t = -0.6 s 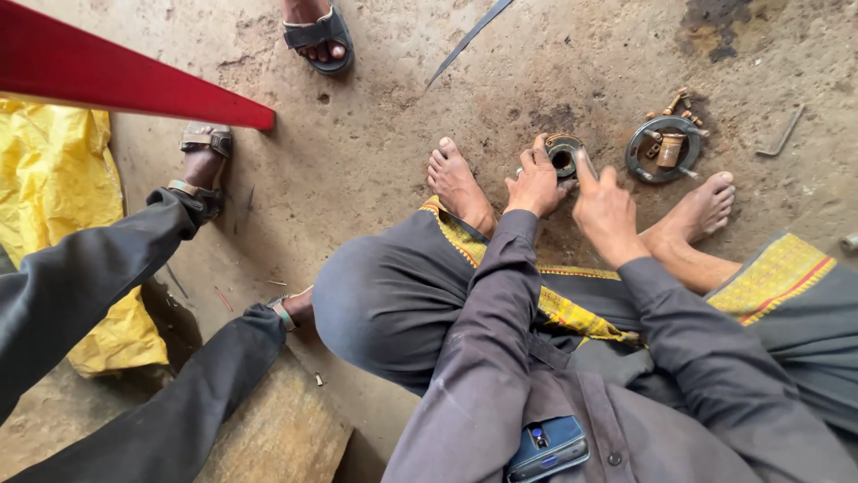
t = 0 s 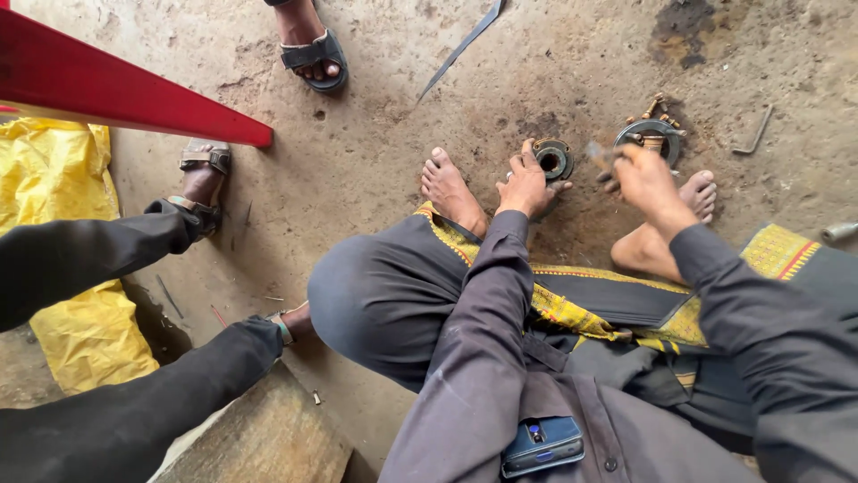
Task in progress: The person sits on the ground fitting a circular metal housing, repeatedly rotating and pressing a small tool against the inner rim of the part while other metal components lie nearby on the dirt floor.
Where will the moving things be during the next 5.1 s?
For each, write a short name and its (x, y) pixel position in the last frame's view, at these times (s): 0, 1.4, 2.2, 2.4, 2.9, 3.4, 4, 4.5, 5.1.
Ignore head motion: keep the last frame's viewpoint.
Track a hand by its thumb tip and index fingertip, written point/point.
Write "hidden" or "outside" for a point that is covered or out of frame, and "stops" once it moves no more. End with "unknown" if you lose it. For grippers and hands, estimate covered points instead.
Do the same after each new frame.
small flat hand tool: (599, 158) (574, 180) (570, 165) (569, 166) (587, 148) (572, 168) stops
right hand: (613, 158)/(605, 149) (579, 201)/(566, 167) (579, 195)/(565, 163) (579, 197)/(563, 166) (586, 170)/(580, 140) (579, 193)/(570, 163) (584, 198)/(569, 165) stops

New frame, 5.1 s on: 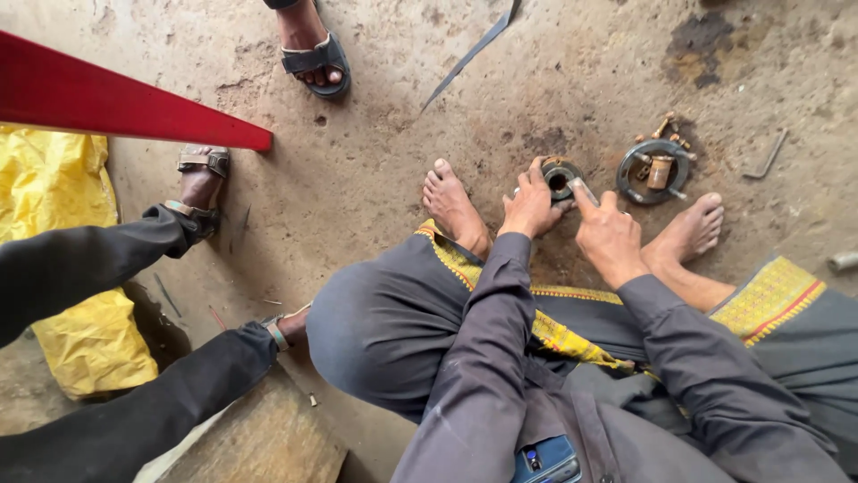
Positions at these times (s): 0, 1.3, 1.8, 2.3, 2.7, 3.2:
small flat hand tool: (581, 190) (574, 163) (586, 192) (575, 184) (579, 184) (641, 169)
left hand: (572, 206)/(536, 157) (571, 205)/(540, 151) (570, 202)/(549, 140) (566, 207)/(541, 149) (567, 207)/(542, 150) (586, 193)/(532, 118)
right hand: (589, 216)/(574, 183) (587, 195)/(576, 161) (586, 214)/(584, 187) (582, 212)/(573, 183) (587, 210)/(574, 178) (636, 183)/(643, 151)

